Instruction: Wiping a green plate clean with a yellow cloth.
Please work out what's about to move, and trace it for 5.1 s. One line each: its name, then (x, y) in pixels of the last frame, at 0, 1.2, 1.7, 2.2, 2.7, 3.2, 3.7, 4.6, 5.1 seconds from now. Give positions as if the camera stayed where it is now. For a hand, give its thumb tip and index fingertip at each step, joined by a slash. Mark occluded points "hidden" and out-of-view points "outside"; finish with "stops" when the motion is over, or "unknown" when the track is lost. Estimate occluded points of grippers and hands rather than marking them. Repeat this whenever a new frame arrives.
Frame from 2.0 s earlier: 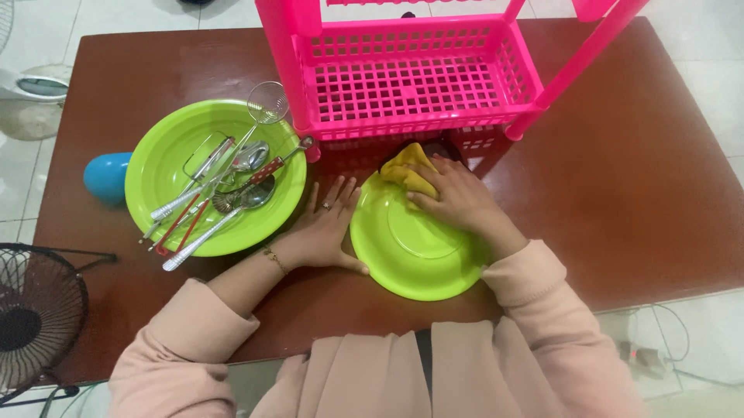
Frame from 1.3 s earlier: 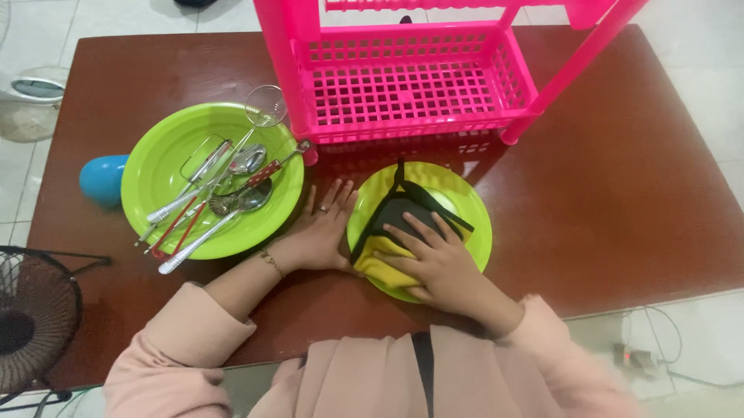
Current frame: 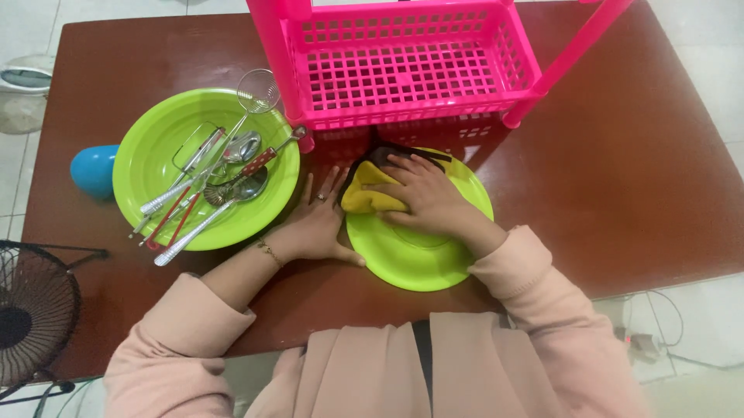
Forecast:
yellow and dark grey cloth: (384, 183) (423, 217) (401, 167) (406, 165) (405, 166) (391, 190) (446, 235) (379, 184) (467, 178)
left hand: (368, 267)/(347, 193) (366, 266)/(352, 180) (366, 264)/(351, 179) (367, 264)/(353, 179) (366, 264)/(352, 180) (364, 267)/(350, 181) (364, 263)/(352, 179) (367, 268)/(341, 206) (366, 266)/(352, 178)
right hand: (381, 216)/(371, 187) (421, 275)/(399, 237) (399, 204)/(395, 168) (401, 197)/(398, 162) (401, 196)/(397, 161) (388, 231)/(381, 202) (435, 283)/(431, 249) (378, 215)/(369, 190) (445, 204)/(459, 168)

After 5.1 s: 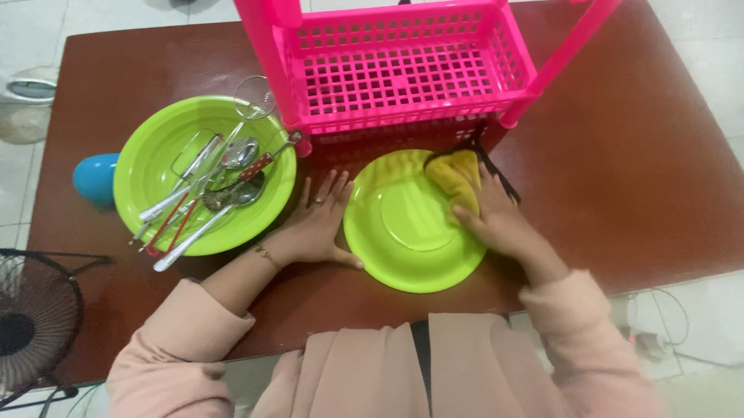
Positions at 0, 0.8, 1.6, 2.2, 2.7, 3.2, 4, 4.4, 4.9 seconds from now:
yellow and dark grey cloth: (463, 179) (460, 191) (375, 177) (397, 155) (380, 214) (420, 235) (403, 155) (402, 154) (380, 215)
right hand: (442, 206)/(455, 170) (441, 229)/(453, 178) (371, 206)/(375, 179) (388, 184)/(398, 154) (383, 263)/(365, 230) (413, 290)/(402, 250) (396, 182)/(401, 152) (395, 179)/(399, 150) (384, 264)/(374, 236)

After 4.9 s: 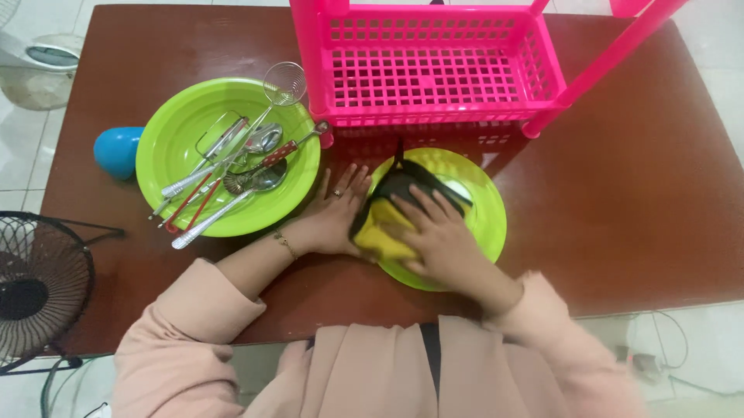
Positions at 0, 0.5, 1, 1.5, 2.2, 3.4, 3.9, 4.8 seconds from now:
yellow and dark grey cloth: (399, 212) (482, 197) (394, 178) (412, 162) stops
right hand: (399, 262)/(392, 233) (461, 231)/(476, 180) (393, 215)/(388, 182) (411, 192)/(411, 159) stops

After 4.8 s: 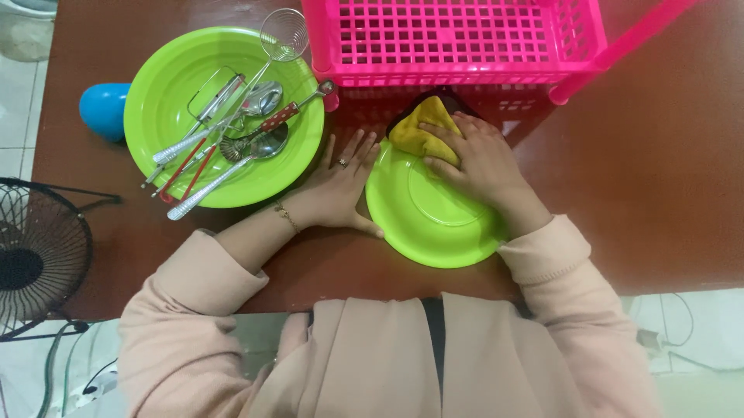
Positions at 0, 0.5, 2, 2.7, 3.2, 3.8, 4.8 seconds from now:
yellow and dark grey cloth: (428, 128) (428, 128) (420, 145) (491, 143) (433, 178) (440, 122) (437, 123)
right hand: (422, 162)/(423, 124) (427, 167)/(425, 128) (422, 187)/(413, 151) (474, 179)/(479, 132) (426, 233)/(415, 192) (435, 153)/(442, 120) (428, 151)/(441, 127)

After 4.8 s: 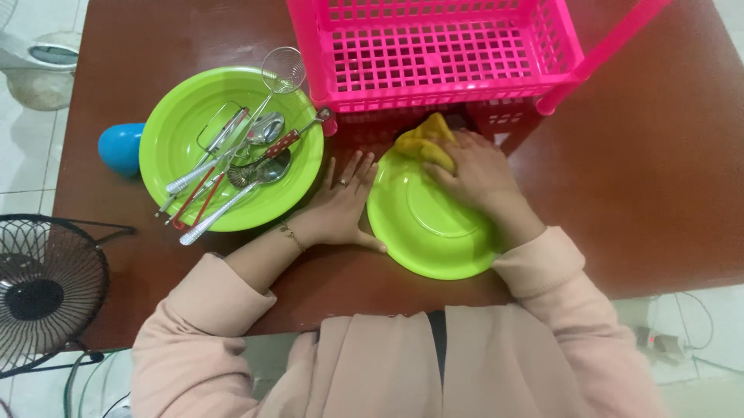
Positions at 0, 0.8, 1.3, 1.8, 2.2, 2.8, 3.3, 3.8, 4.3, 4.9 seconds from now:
yellow and dark grey cloth: (430, 140) (450, 225) (459, 145) (441, 139) (503, 189) (410, 175) (428, 144) (427, 143) (411, 159) (414, 156)
right hand: (423, 167)/(435, 145) (454, 184)/(460, 152) (449, 179)/(452, 148) (441, 173)/(443, 140) (479, 240)/(501, 192) (406, 222)/(401, 185) (424, 175)/(426, 140) (423, 176)/(426, 142) (410, 198)/(404, 163) (419, 185)/(419, 148)

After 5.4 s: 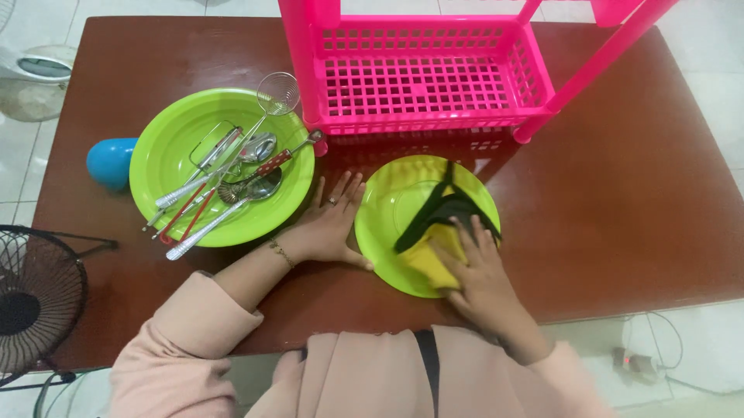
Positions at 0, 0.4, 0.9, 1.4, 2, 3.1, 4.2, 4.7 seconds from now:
yellow and dark grey cloth: (442, 236) (454, 179) (404, 179) (481, 225) (476, 224) (468, 177) (411, 168) (418, 165)
right hand: (443, 270)/(451, 224) (438, 207)/(446, 167) (404, 208)/(405, 164) (466, 274)/(472, 226) (455, 265)/(477, 209) (459, 205)/(468, 171) (410, 201)/(414, 169) (413, 198)/(417, 168)

